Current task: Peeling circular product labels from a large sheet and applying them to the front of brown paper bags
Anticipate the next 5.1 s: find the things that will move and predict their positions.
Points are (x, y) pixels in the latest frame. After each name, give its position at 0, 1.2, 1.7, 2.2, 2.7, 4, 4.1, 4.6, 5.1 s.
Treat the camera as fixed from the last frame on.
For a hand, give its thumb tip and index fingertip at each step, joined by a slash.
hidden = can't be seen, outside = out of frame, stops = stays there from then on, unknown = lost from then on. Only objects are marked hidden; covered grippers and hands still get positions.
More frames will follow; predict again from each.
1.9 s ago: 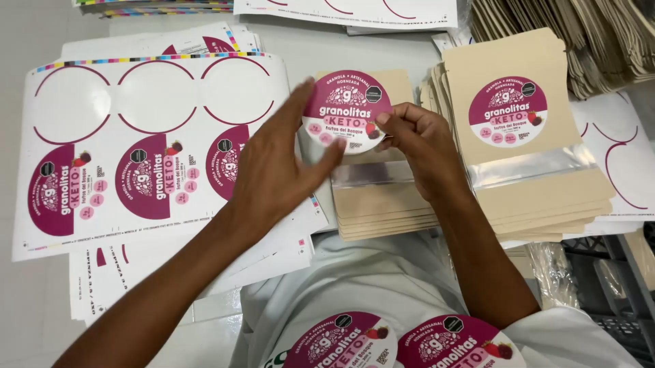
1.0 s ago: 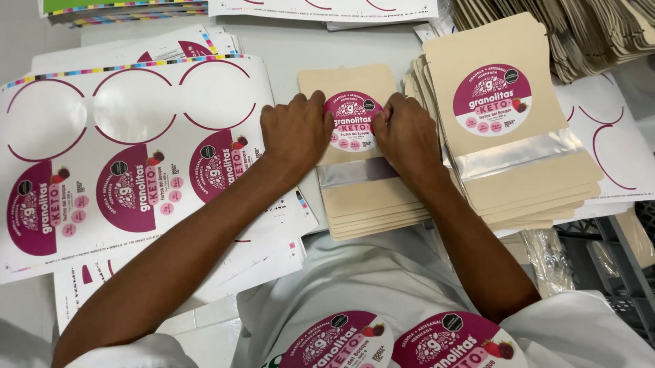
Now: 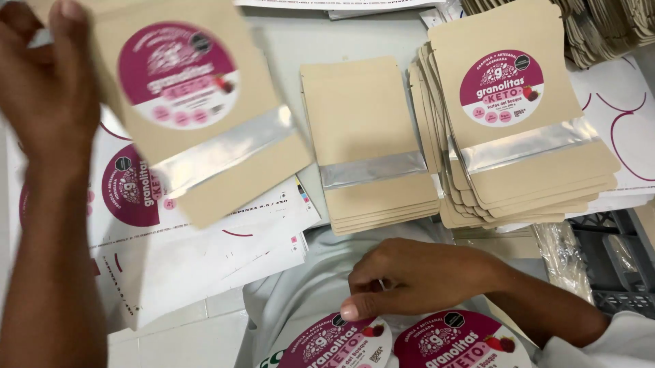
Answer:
round magenta granola label: (178, 76) (174, 129) (174, 129) (174, 129) (174, 129) hidden hidden hidden hidden
round magenta granola label: (336, 347) (369, 142) (359, 122) (357, 119) (355, 112) (177, 138) stops
round magenta granola label: (458, 346) (458, 346) (458, 346) (458, 346) (458, 346) (376, 130) (368, 122) (357, 122) (356, 121)
brown paper bag: (200, 107) (183, 146) (183, 146) (183, 146) (183, 146) hidden hidden hidden hidden
brown paper bag: (363, 136) (363, 136) (363, 136) (363, 136) (363, 128) (184, 153) stops
left hand: (67, 4)/(44, 36) (325, 134)/(328, 149) (333, 106)/(323, 110) (329, 96)/(299, 81) (313, 48)/(305, 46) (330, 106)/(322, 125) (328, 96)/(316, 114) (333, 105)/(311, 75) (325, 91)/(306, 60)
right hand: (346, 313)/(379, 320) (401, 113)/(401, 126) (390, 107)/(394, 114) (336, 173)/(326, 133) (414, 246)/(414, 252) (406, 97)/(411, 113) (391, 96)/(397, 104) (373, 99)/(392, 87) (375, 194)/(375, 144)

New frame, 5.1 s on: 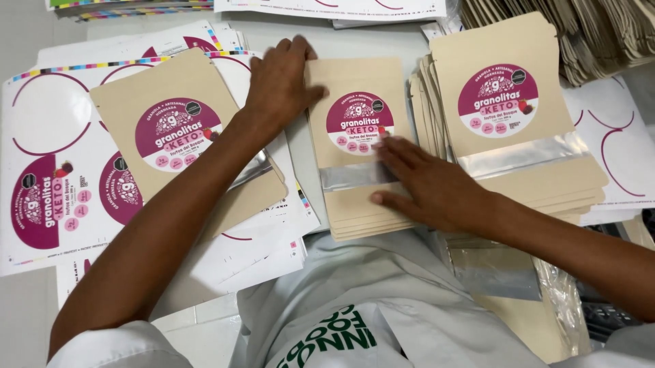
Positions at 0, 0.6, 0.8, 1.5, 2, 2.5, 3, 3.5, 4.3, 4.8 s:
round magenta granola label: (359, 124) (171, 133) (179, 126) (499, 77) (494, 96) stops
brown paper bag: (363, 141) (182, 152) (189, 148) (512, 107) (504, 119) stops
large white label sheet: (113, 167) (113, 167) (113, 167) (113, 167) (117, 154) (166, 160) (213, 107) (260, 128) (296, 108) (283, 113)
round magenta granola label: (51, 200) (51, 200) (51, 200) (51, 200) (51, 200) (109, 190) (119, 170) (215, 177) (252, 155) (254, 173)
round magenta granola label: (125, 187) (125, 187) (125, 187) (125, 187) (125, 187) (196, 191) (229, 154) (290, 131) (318, 258) (328, 340)
round magenta granola label: hidden hidden hidden (220, 158) (215, 162) (269, 172) (167, 102) (447, 337) stops
left hand: (327, 95)/(310, 63) (119, 121)/(63, 110) (124, 122)/(79, 124) (301, 215)/(275, 153) (280, 184)/(280, 178) (290, 200)/(293, 173) (119, 129)/(132, 106) (336, 177)/(316, 138) (282, 292)/(294, 269) (290, 197)/(269, 167)
right hand: (376, 197)/(376, 148) (245, 133)/(257, 105) (235, 129)/(260, 103) (561, 91)/(557, 78) (397, 163)/(373, 157) (302, 191)/(287, 178) (377, 161)/(367, 152) (349, 155)/(338, 151) (389, 128)/(377, 119) (293, 182)/(307, 159)

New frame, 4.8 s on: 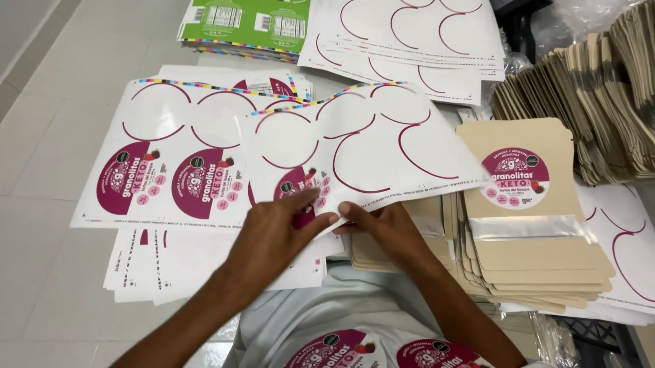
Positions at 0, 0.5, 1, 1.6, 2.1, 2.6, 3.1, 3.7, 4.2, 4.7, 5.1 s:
large white label sheet: (358, 148) (406, 58) (420, 39) (420, 39) hidden hidden hidden hidden hidden hidden hidden
round magenta granola label: (302, 194) (302, 119) (299, 98) (398, 169) (395, 180) (395, 177) (283, 118) (266, 138) stops
round magenta granola label: (333, 354) (333, 354) (333, 354) (333, 354) (333, 354) (333, 354) (335, 361) (351, 337) (392, 322) (359, 325) (393, 260)
brown paper bag: (414, 220) (414, 220) (414, 220) (414, 220) (414, 220) (414, 220) (313, 137) (272, 154) stops
left hand: (332, 218)/(319, 191) (278, 112)/(292, 114) (266, 102)/(273, 95) (370, 159)/(364, 164) (375, 160)/(370, 158) (368, 151)/(361, 126) (264, 51)/(243, 38) (290, 339)/(293, 345) (317, 355)/(335, 356) (344, 322)/(349, 328) (336, 307)/(324, 320)
right hand: (337, 207)/(347, 193) (393, 128)/(391, 138) (398, 71)/(387, 87) (425, 169)/(422, 179) (425, 183)/(426, 192) (360, 211)/(367, 174) (358, 330)/(368, 343) (364, 298)/(363, 293) (402, 268)/(400, 256) (368, 262)/(367, 265) (441, 214)/(442, 215)

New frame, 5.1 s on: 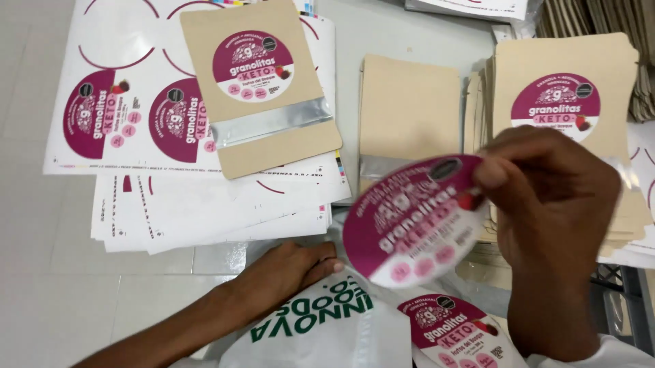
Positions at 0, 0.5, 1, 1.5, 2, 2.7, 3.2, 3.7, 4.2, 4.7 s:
round magenta granola label: (414, 222) (419, 149) (412, 120) (411, 118) (308, 52) (251, 82) stops
round magenta granola label: (452, 335) (452, 335) (452, 335) (452, 335) (452, 335) (467, 328) (450, 141) (416, 125) (425, 122) (294, 67)
brown paper bag: (411, 128) (411, 128) (411, 128) (411, 128) (314, 82) (253, 101) stops
brown paper bag: hidden hidden hidden hidden (429, 143) (429, 143) (429, 143) (429, 143) (429, 143) (302, 89)
left hand: (342, 263)/(329, 274) (383, 132)/(365, 158) (379, 99)/(372, 103) (378, 90)/(368, 62) outside (380, 301)/(405, 304) (406, 112)/(394, 128) (389, 103)/(382, 100) (386, 96)/(376, 60) outside
right hand: (482, 166)/(482, 166) (462, 139)/(461, 138) (445, 112)/(453, 116) (377, 155)/(375, 114) (451, 279)/(450, 292) (457, 288)/(463, 297) (477, 126)/(474, 129) (437, 108)/(443, 111) (393, 193)/(389, 145) (403, 120)/(397, 101)

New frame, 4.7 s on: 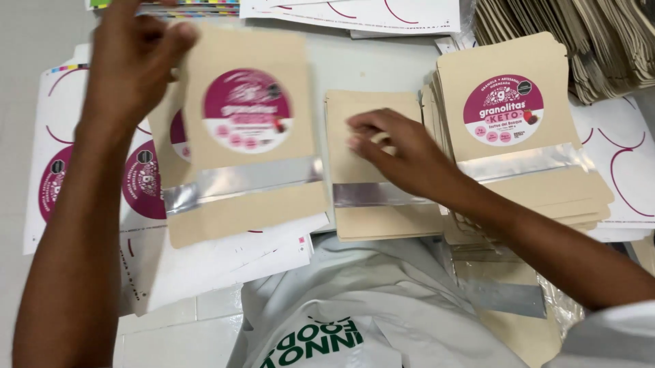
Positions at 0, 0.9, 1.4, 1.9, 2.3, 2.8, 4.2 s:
large white label sheet: (148, 153) (154, 147) (169, 137) (205, 133) (217, 141) (273, 122) (287, 141)
round magenta granola label: (247, 111) (489, 79) (516, 113) stops
brown paper bag: (252, 133) (494, 96) (524, 131) stops
round magenta granola label: (57, 184) (56, 185) (54, 172) (119, 174) (134, 177) (195, 166) (246, 198)
round magenta granola label: (146, 181) (163, 180) (169, 172) (214, 164) (225, 176) (281, 145) (363, 326)
round magenta granola label: hidden (248, 168) (256, 165) (298, 143) (306, 135) (339, 132) (462, 335)
left hand: (197, 20)/(177, 1) (271, 96)/(253, 38) (279, 54)/(272, 12) (344, 179)/(329, 138) (297, 164)/(305, 152) (272, 200)/(301, 208) outside
right hand: (354, 142)/(348, 125) (542, 84)/(552, 63) (403, 174)/(399, 142) (343, 174)/(329, 154) (345, 176)/(332, 162) (427, 139)/(411, 182) (369, 157)/(361, 157)

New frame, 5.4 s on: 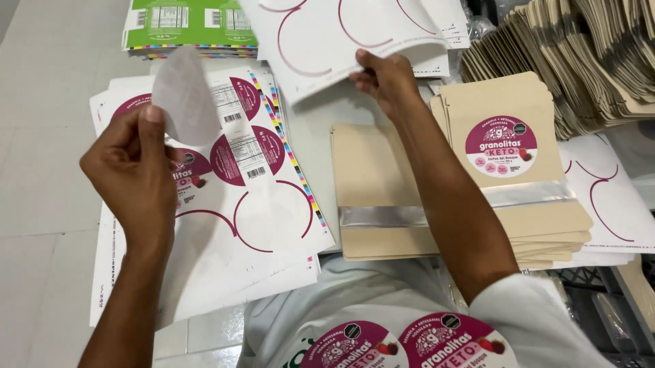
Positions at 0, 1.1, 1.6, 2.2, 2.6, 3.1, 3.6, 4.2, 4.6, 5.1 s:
large white label sheet: (343, 31) (365, 8) stops
brown paper bag: (384, 191) (384, 191) (384, 191) (384, 187) (262, 165) (232, 181) stops
round magenta granola label: (186, 97) (381, 173) (375, 172) (380, 168) (252, 139) (224, 160) stops
round magenta granola label: (353, 350) (353, 350) (353, 350) (353, 350) (353, 350) (353, 350) (421, 297) (401, 294) (387, 347) (387, 347)
round magenta granola label: (458, 346) (458, 346) (458, 346) (458, 346) (458, 346) (463, 334) (495, 244) (485, 204) (414, 179) (384, 171)
left hand: (150, 104)/(169, 120) (352, 154)/(342, 162) (342, 148)/(336, 116) (361, 122)/(352, 110) (196, 67)/(190, 63) (388, 321)/(420, 327) (369, 252)/(377, 255) (370, 245)/(365, 250) (377, 189)/(355, 180) (356, 151)/(349, 158)
right hand: (357, 52)/(362, 61) (408, 171)/(410, 179) (400, 168)/(414, 165) (367, 231)/(362, 194) (433, 315)/(473, 323) (452, 307)/(473, 319) (488, 195)/(482, 205) (501, 169)/(500, 185) (445, 162)/(439, 167) (402, 149)/(406, 155)

